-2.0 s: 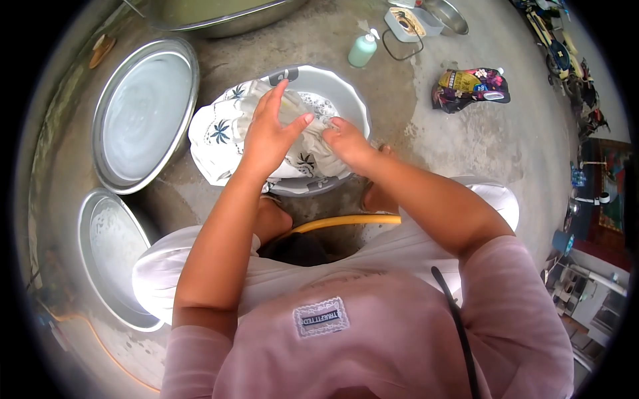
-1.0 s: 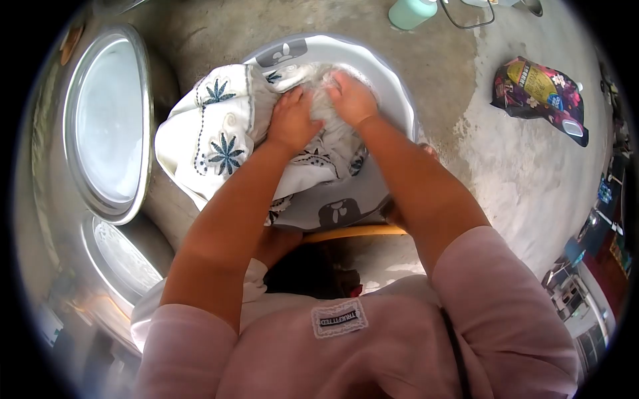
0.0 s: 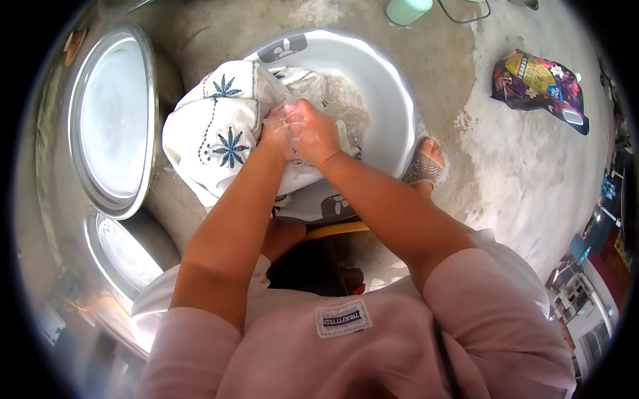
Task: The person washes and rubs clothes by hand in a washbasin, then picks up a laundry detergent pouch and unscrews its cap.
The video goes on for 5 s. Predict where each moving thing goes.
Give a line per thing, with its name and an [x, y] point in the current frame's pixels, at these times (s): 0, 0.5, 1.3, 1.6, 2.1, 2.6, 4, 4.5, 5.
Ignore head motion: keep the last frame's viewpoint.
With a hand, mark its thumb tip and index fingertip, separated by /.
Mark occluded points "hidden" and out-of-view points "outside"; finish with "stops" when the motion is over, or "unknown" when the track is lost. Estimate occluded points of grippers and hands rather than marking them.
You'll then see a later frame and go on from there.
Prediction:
left hand: [287, 97]/[291, 101] [285, 98]/[291, 96] [281, 91]/[297, 99] [291, 100]/[300, 103] [292, 101]/[300, 106] [293, 102]/[295, 105] [282, 97]/[306, 99] [280, 100]/[299, 102] [279, 102]/[295, 101]
right hand: [286, 108]/[295, 107] [296, 112]/[301, 103] [306, 91]/[315, 85] [311, 94]/[320, 90] [306, 106]/[312, 101] [306, 95]/[314, 97] [275, 124]/[287, 122] [275, 122]/[281, 122] [280, 115]/[287, 115]

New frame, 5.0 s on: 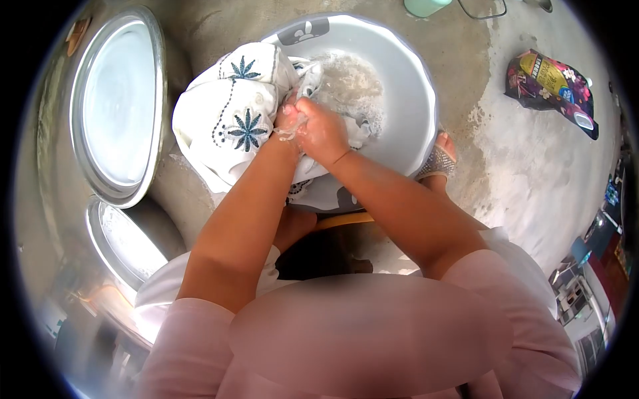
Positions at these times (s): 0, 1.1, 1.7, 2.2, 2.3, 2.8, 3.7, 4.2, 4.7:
white cloth with blue leaf embroidery: [255, 118] [266, 114] [272, 116] [272, 121] [271, 120] [268, 117] [271, 106] stops
black floral detergent pouch: [551, 89] [551, 89] [551, 89] [551, 89] [551, 89] [551, 89] [551, 89] [553, 87] [537, 141]
small white screw cap: [590, 82] [590, 82] [590, 82] [590, 82] [590, 82] [590, 82] [590, 82] [592, 83] [566, 91]
left hand: [295, 87]/[311, 87] [301, 91]/[307, 91] [329, 118]/[321, 100] [315, 95]/[316, 74] [315, 94]/[315, 72] [328, 139]/[329, 98] [326, 126]/[323, 97] [324, 131]/[323, 113] [331, 132]/[332, 115]
right hand: [299, 100]/[305, 101] [327, 109]/[335, 108] [364, 96]/[383, 79] [400, 69]/[396, 70] [389, 78]/[393, 72] [331, 124]/[337, 104] [567, 117]/[567, 127] [554, 99]/[553, 102] [560, 167]/[556, 161]

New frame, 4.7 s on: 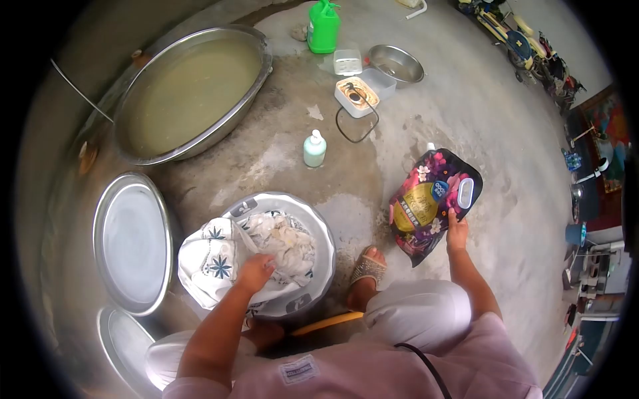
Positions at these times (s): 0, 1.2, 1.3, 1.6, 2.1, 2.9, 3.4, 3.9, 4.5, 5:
black floral detergent pouch: [432, 202] [392, 214] [384, 223] [380, 231] [376, 232] [367, 234] [361, 238] [358, 244] [353, 257] [371, 255]
small white screw cap: [431, 147] [287, 163] [277, 190] [254, 247] [260, 241] [261, 237] [244, 248] hidden hidden hidden
left hand: [271, 264]/[270, 254] [216, 249]/[214, 225] [215, 250]/[218, 228] [223, 260]/[239, 248] [235, 256]/[252, 244] [237, 247]/[250, 238] [238, 246]/[246, 246] [336, 291]/[344, 278] [348, 286]/[354, 300] [359, 278]/[363, 292]
right hand: [452, 207]/[450, 205] [450, 220]/[441, 201] [445, 225]/[436, 205] [435, 235]/[428, 212] [421, 233]/[415, 215] [399, 238]/[398, 220] [380, 246]/[380, 234] [322, 259]/[338, 254] [306, 257]/[325, 256] [335, 243]/[354, 245]

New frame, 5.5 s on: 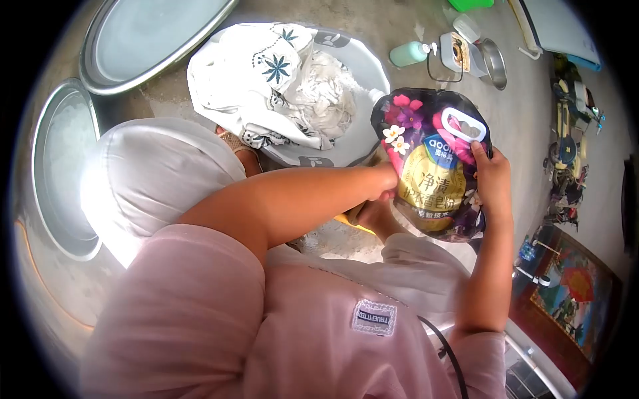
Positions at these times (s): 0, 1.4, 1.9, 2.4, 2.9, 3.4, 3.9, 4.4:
black floral detergent pouch: [433, 162] [445, 177] [447, 170] [462, 192] [464, 193] [463, 192] [464, 187] [472, 163]
small white screw cap: hidden [380, 85] [395, 83] [384, 86] [393, 87] [376, 86] [379, 91] [455, 95]
left hand: [415, 170]/[409, 182] [388, 74]/[391, 64] [402, 70]/[407, 63] [398, 68]/[396, 51] [397, 72]/[404, 71] [380, 73]/[381, 81] [385, 77]/[386, 84] [385, 99]/[396, 89]
right hand: [471, 138]/[470, 153] [486, 186]/[479, 184] [486, 181]/[478, 183] [487, 188]/[480, 182] [492, 187]/[484, 181] [488, 188]/[482, 182] [490, 190]/[482, 186] [502, 186]/[497, 189]

